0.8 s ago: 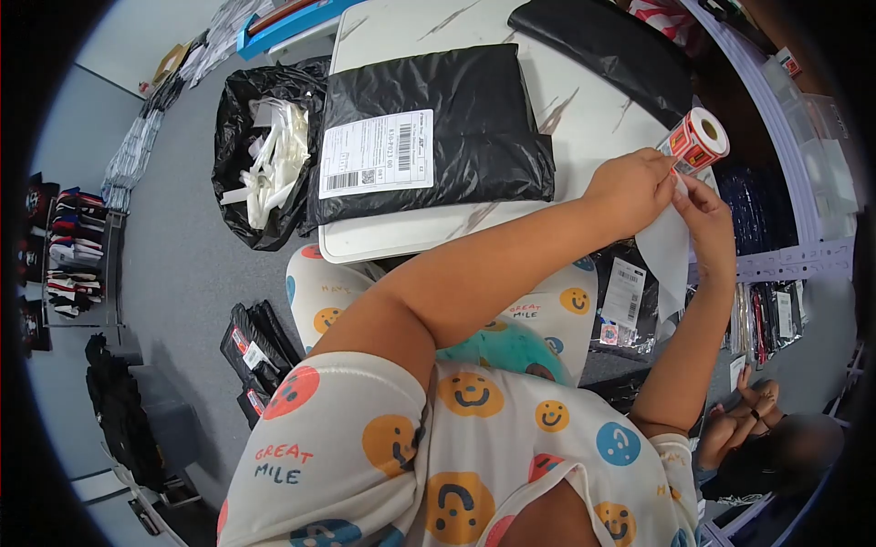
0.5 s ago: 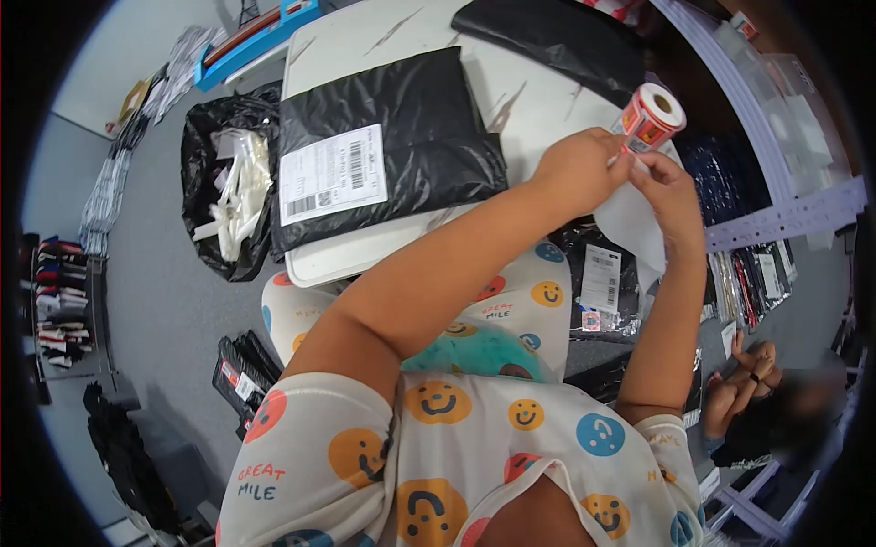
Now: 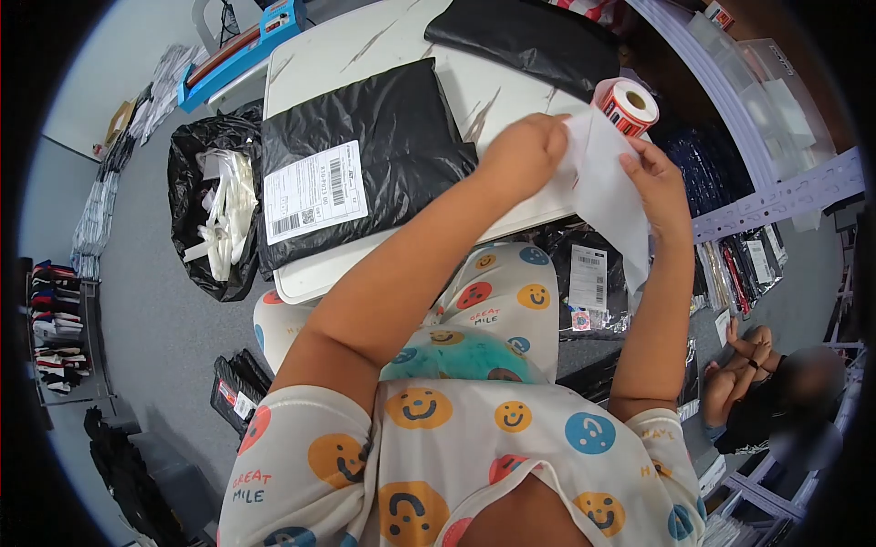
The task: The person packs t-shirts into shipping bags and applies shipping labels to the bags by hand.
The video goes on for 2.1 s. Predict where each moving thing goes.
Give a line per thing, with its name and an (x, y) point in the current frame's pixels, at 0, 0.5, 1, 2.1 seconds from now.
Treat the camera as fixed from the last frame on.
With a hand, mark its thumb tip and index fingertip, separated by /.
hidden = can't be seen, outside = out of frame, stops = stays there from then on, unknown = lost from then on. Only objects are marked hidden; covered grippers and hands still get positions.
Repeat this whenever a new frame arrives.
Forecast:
red and white policy sticker: (587, 135) (426, 75) (346, 245) (404, 153)
left hand: (559, 128)/(558, 123) (366, 100)/(400, 88) (300, 220)/(307, 159) (298, 144)/(315, 120)
right hand: (619, 156)/(616, 141) (646, 151)/(663, 130) (429, 193)/(390, 213) (430, 142)/(438, 145)

